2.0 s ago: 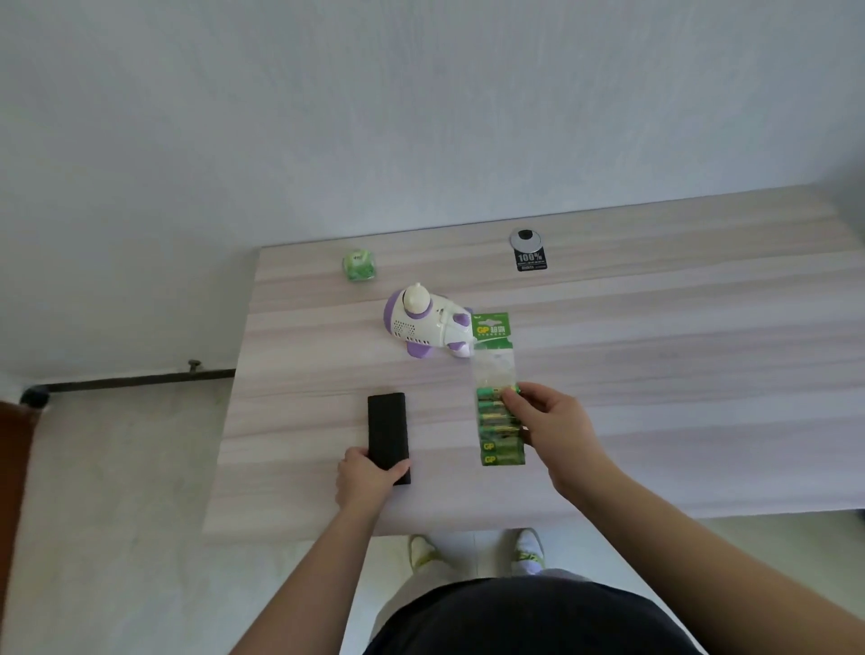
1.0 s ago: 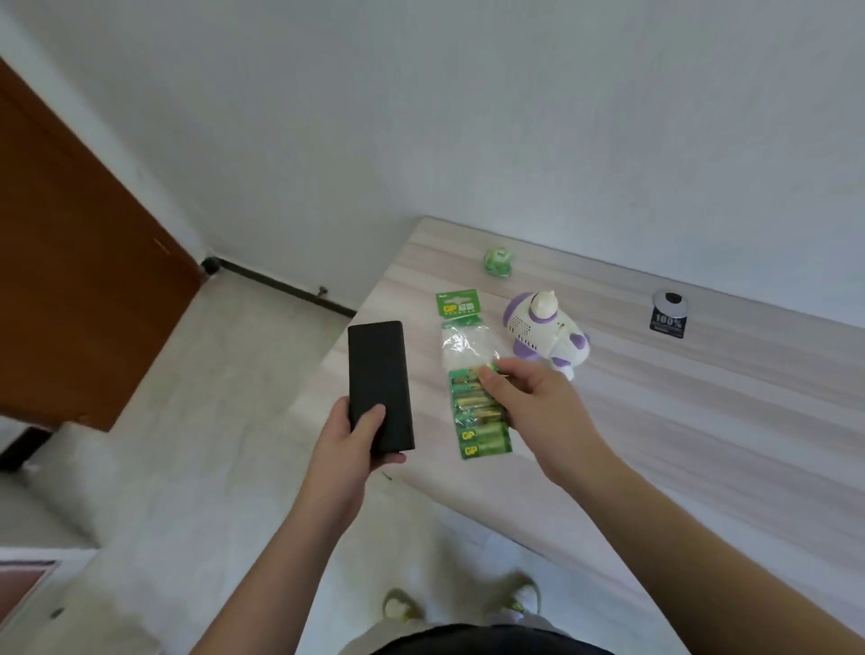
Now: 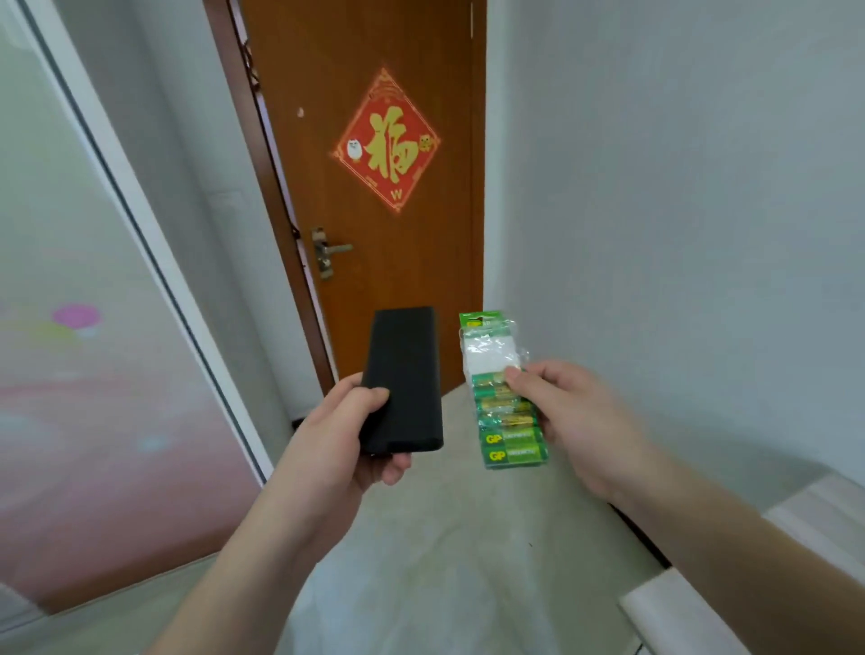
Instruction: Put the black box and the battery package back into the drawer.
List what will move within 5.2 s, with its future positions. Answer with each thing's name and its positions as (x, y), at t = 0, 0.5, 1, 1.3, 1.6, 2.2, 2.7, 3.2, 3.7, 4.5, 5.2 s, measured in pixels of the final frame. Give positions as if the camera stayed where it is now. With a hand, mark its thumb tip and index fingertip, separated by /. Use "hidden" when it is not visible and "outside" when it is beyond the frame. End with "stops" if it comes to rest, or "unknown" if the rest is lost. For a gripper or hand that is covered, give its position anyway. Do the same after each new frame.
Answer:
black rectangular box: (403, 378) (374, 255) (303, 252) (197, 266) (147, 270) (147, 274) (43, 332) outside outside outside outside
green battery package: (500, 388) (444, 259) (360, 234) (260, 252) (208, 258) (186, 265) (85, 309) outside outside outside outside
left hand: (386, 390)/(406, 381) (368, 255)/(380, 261) (296, 259)/(309, 262) (189, 273)/(204, 268) (139, 279)/(154, 275) (145, 280)/(149, 275) (52, 333)/(43, 335) outside outside outside outside
right hand: (502, 372)/(497, 386) (443, 240)/(438, 253) (357, 217)/(351, 228) (252, 237)/(248, 248) (200, 245)/(198, 256) (180, 258)/(184, 264) (77, 307)/(87, 305) outside outside outside outside

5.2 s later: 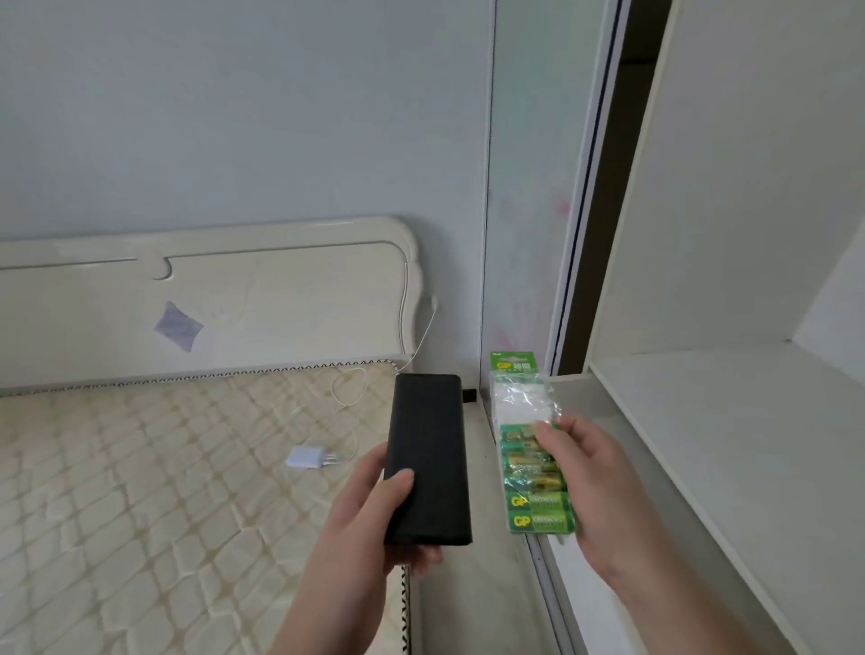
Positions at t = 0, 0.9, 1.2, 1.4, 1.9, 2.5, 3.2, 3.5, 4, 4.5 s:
black rectangular box: (428, 458) (588, 251) (684, 258) (740, 271) (702, 290) (639, 338) (623, 406) (626, 434) (625, 455) (621, 459)
green battery package: (527, 440) (644, 307) (736, 306) (797, 322) (740, 311) (666, 336) (650, 431) (655, 461) (656, 487) (653, 498)
left hand: (427, 490)/(430, 446) (573, 316)/(591, 310) (651, 324)/(671, 323) (694, 339)/(710, 336) (672, 364)/(694, 365) (612, 415)/(635, 414) (600, 462)/(607, 467) (605, 483)/(610, 491) (600, 501)/(605, 498) (596, 506)/(589, 491)
right hand: (531, 426)/(524, 435) (660, 329)/(658, 339) (751, 345)/(751, 352) (804, 377)/(804, 385) (765, 404)/(754, 406) (678, 444)/(673, 444) (652, 528)/(641, 529) (658, 538)/(649, 544) (655, 556)/(655, 573) (649, 566)/(645, 588)

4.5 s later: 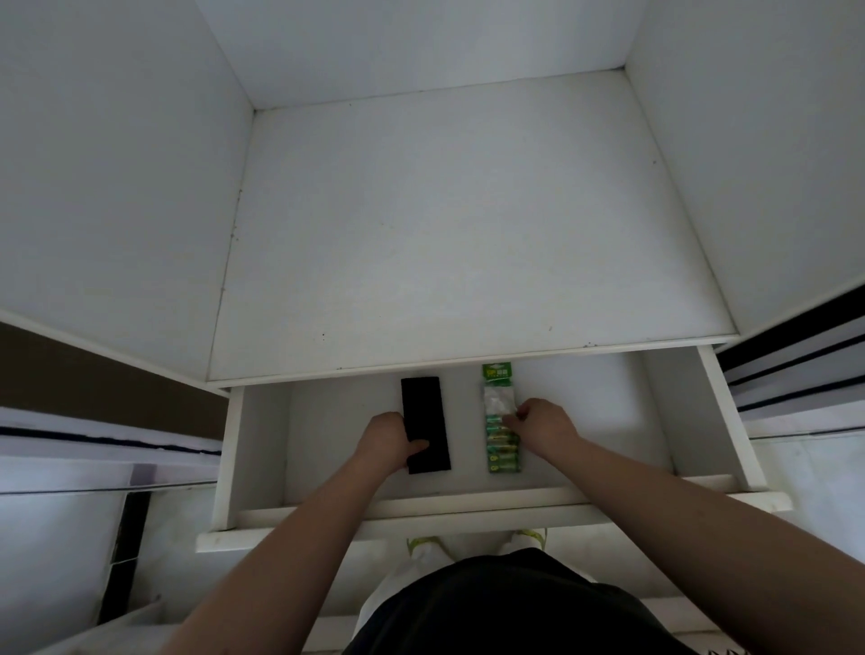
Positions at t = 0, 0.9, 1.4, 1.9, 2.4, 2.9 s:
white drawer: (480, 452) (480, 452) (480, 452) (480, 452) (480, 452) (464, 370)
left hand: (427, 442)/(401, 438) (423, 460)/(421, 446) (420, 466)/(414, 471) (385, 483)/(381, 475) (393, 466)/(380, 419) (399, 416)/(381, 387)
right hand: (504, 415)/(517, 425) (543, 458)/(536, 450) (529, 453)/(531, 458) (555, 479)/(546, 471) (541, 439)/(538, 408) (532, 411)/(529, 378)

